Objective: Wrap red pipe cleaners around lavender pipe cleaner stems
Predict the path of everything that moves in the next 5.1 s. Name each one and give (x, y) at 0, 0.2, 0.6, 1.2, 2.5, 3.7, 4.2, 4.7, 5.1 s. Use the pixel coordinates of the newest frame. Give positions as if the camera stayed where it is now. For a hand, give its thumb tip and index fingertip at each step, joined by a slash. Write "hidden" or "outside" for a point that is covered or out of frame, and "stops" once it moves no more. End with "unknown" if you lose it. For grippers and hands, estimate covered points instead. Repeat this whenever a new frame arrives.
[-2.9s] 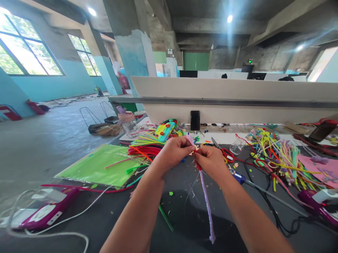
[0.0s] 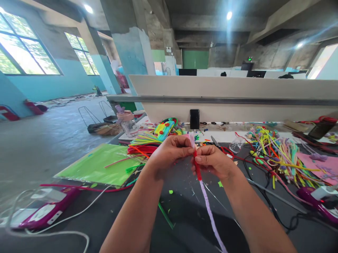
lavender pipe cleaner stem: (204, 191) (207, 190) (204, 185) (203, 192) (208, 179) (204, 185) (210, 183) (215, 188) (209, 181)
red pipe cleaner: (198, 166) (198, 166) (197, 151) (196, 162) (199, 160) (196, 162) (198, 156) (194, 147) (188, 146)
left hand: (195, 151)/(189, 153) (195, 149)/(188, 154) (197, 146)/(192, 149) (194, 149)/(190, 152) (196, 150)/(192, 154) (194, 148)/(188, 153) (195, 145)/(190, 150) (194, 144)/(188, 149) (190, 143)/(192, 147)
right hand: (195, 159)/(195, 162) (194, 159)/(199, 160) (195, 152)/(197, 156) (193, 158)/(193, 162) (194, 159)/(197, 164) (194, 155)/(193, 159) (194, 151)/(195, 155) (194, 150)/(191, 144) (193, 147)/(193, 142)

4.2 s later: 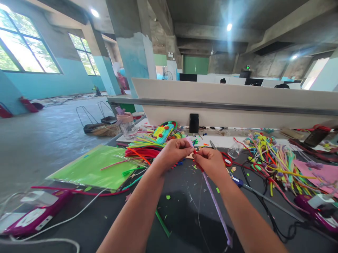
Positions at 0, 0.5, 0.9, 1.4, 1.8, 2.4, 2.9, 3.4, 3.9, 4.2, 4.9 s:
lavender pipe cleaner stem: (210, 188) (214, 194) (208, 186) (205, 182) (200, 194) (202, 187) (200, 192) (205, 186) (200, 196) (207, 194) (198, 193)
red pipe cleaner: (198, 161) (194, 151) (188, 150) (188, 145) (194, 156) (190, 147) (196, 156) (197, 151) (196, 161) (197, 159) (196, 157)
left hand: (196, 149)/(190, 154) (194, 149)/(188, 153) (190, 148)/(192, 152) (198, 146)/(194, 150) (194, 149)/(189, 149) (196, 145)/(194, 149) (196, 147)/(191, 149) (199, 145)/(195, 150) stops
right hand: (193, 155)/(195, 160) (193, 154)/(191, 149) (194, 152)/(193, 147) (195, 150)/(199, 145) (196, 160)/(191, 164) (196, 155)/(196, 159) (198, 157)/(191, 164) (196, 155)/(199, 163) (199, 161)/(190, 170) (197, 160)/(195, 167) (196, 157)/(196, 165)

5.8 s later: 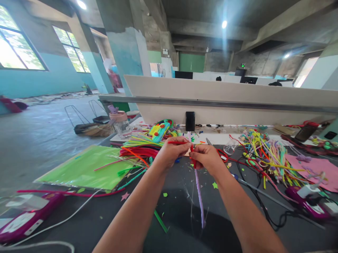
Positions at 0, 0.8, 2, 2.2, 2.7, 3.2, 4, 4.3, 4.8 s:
lavender pipe cleaner stem: (198, 182) (199, 192) (201, 190) (200, 191) (197, 191) (202, 192) (197, 182) (199, 186) (197, 189)
red pipe cleaner: (192, 153) (192, 158) (192, 155) (193, 155) (193, 155) (195, 155) (193, 154) (193, 157) (194, 160)

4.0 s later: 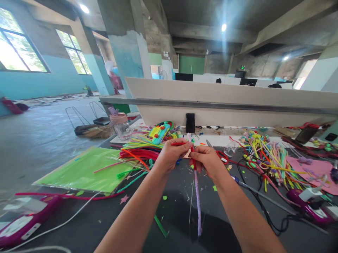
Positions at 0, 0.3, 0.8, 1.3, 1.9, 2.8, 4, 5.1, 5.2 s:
lavender pipe cleaner stem: (197, 186) (199, 190) (197, 192) (194, 191) (203, 194) (200, 197) (202, 195) (198, 196) (197, 196)
red pipe cleaner: (193, 157) (193, 160) (194, 163) (192, 163) (194, 163) (193, 165) (196, 156) (192, 163) (191, 164)
left hand: (193, 143)/(190, 150) (193, 146)/(188, 152) (195, 150)/(190, 154) (192, 149)/(190, 154) (193, 148)/(188, 152) (191, 150)/(189, 153) (194, 149)/(194, 150) stops
right hand: (189, 154)/(193, 158) (189, 157)/(193, 162) (191, 160)/(190, 166) (187, 159)/(194, 166) (191, 157)/(190, 163) (193, 159)/(187, 164) (193, 152)/(194, 157) (189, 159)/(190, 161) (187, 158)/(191, 161)

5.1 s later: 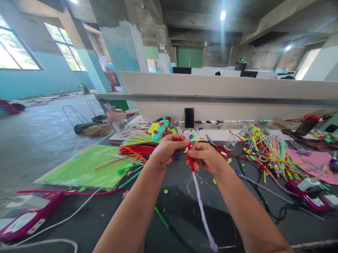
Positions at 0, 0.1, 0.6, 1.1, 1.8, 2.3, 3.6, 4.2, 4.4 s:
lavender pipe cleaner stem: (198, 189) (197, 189) (194, 190) (198, 190) (195, 184) (196, 181) (199, 188) (200, 187) (201, 182)
right hand: (188, 153)/(189, 156) (186, 153)/(190, 155) (189, 152)/(185, 155) (186, 151)/(192, 154) (188, 148)/(193, 151) (190, 149)/(187, 153) (189, 148)/(190, 151) (189, 148)/(189, 150) (191, 146)/(191, 147)

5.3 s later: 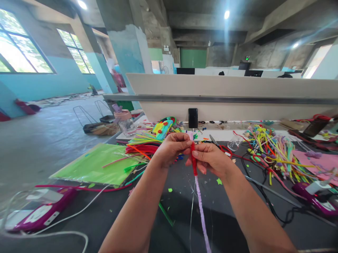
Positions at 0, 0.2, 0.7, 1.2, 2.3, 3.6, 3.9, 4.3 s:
lavender pipe cleaner stem: (199, 190) (205, 190) (201, 183) (207, 182) (209, 178) (248, 103) (237, 109) (233, 108)
red pipe cleaner: (194, 160) (197, 158) (198, 156) (200, 156) (199, 154) (213, 133) (216, 131) (213, 133)
left hand: (193, 143)/(189, 146) (195, 142)/(190, 147) (198, 140)/(195, 147) (196, 141)/(190, 149) (196, 142)/(192, 149) (204, 142)/(207, 144) (206, 145)/(205, 138) (205, 143)/(206, 142)
right hand: (193, 153)/(188, 155) (194, 150)/(192, 154) (194, 148)/(198, 152) (195, 149)/(197, 152) (194, 148)/(194, 151) (210, 137)/(209, 138) (212, 135)/(212, 137) (208, 137)/(208, 140)

